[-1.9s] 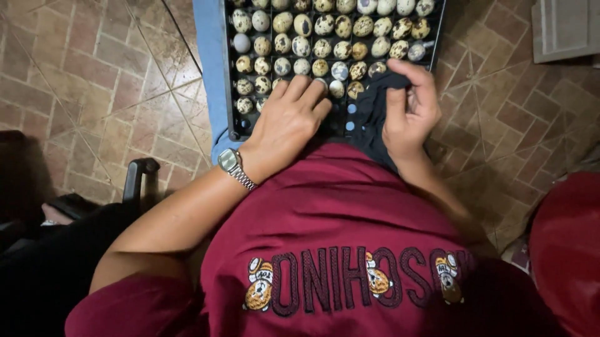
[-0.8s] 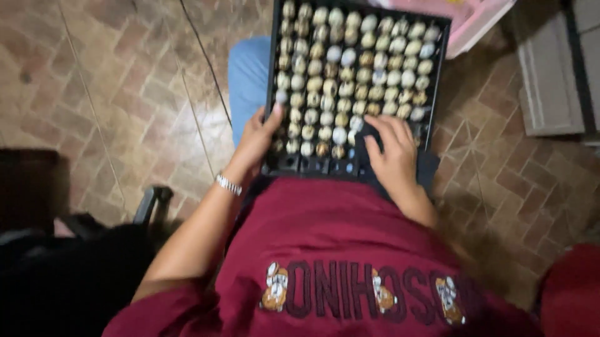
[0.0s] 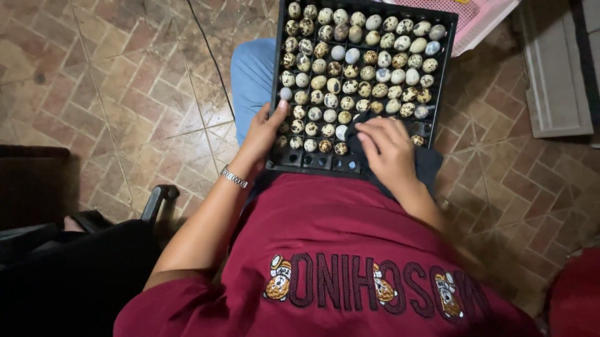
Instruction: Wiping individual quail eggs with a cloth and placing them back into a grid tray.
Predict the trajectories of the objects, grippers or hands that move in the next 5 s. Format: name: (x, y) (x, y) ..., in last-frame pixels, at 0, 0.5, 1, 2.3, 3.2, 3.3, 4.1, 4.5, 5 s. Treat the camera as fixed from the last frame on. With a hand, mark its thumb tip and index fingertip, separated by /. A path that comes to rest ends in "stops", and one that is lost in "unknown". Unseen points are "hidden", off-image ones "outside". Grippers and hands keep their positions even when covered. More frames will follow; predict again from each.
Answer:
speckled quail egg: hidden hidden hidden (366, 131) hidden hidden (365, 140) (385, 127) (387, 132)
left hand: (283, 99)/(287, 104) (349, 144)/(348, 138) (357, 135)/(358, 136) (370, 131)/(373, 120) (364, 130)/(361, 130) (363, 131)/(360, 131) (367, 142)/(369, 132) (382, 145)/(386, 121) (388, 144)/(387, 123)
right hand: (360, 133)/(356, 125) (358, 137)/(356, 129) (386, 122)/(388, 117) (398, 136)/(390, 116) (365, 138)/(361, 117) (364, 138)/(362, 116) (370, 130)/(367, 115) (401, 119)/(390, 109) (394, 122)/(385, 107)

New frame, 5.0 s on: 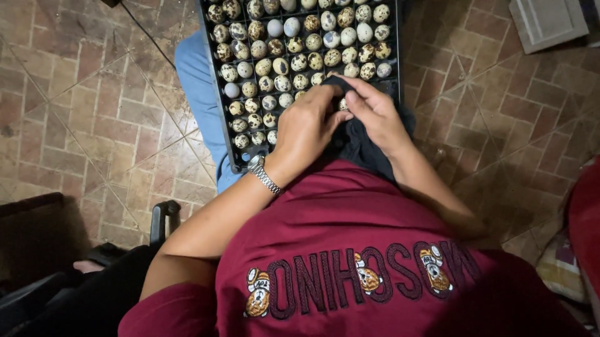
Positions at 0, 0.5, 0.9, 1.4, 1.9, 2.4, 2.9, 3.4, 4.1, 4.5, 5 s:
black grid tray of quail eggs: (305, 66) (305, 66) (305, 66) (305, 66) (305, 66) (305, 66) (305, 66) (305, 66) (305, 66) (305, 66) (320, 61)
black cloth: (361, 133) (360, 129) (371, 131) (374, 131) (363, 128) (358, 140) (358, 140) (358, 140) (346, 139) (340, 132) (340, 132)
speckled quail egg: (345, 104) (354, 101) (355, 101) (355, 102) (332, 93) (324, 89) hidden hidden (360, 87) (362, 94) (374, 93)
left hand: (349, 116)/(341, 94) (339, 108)/(328, 82) (355, 117)/(360, 87) (356, 117)/(365, 84) (333, 104)/(331, 69) (331, 100)/(315, 60) (343, 108)/(347, 70) (345, 107)/(349, 71) (341, 140)/(342, 142) (271, 103)/(270, 93) (242, 93)/(242, 86)
right hand: (350, 90)/(338, 75) (363, 82)/(351, 72) (363, 77)/(350, 68) (361, 78)/(346, 65) (365, 81)/(351, 67) (360, 85)/(354, 63) (336, 102)/(339, 78) (345, 102)/(349, 80) (353, 92)/(356, 65) (352, 100)/(355, 74) (365, 99)/(368, 72)

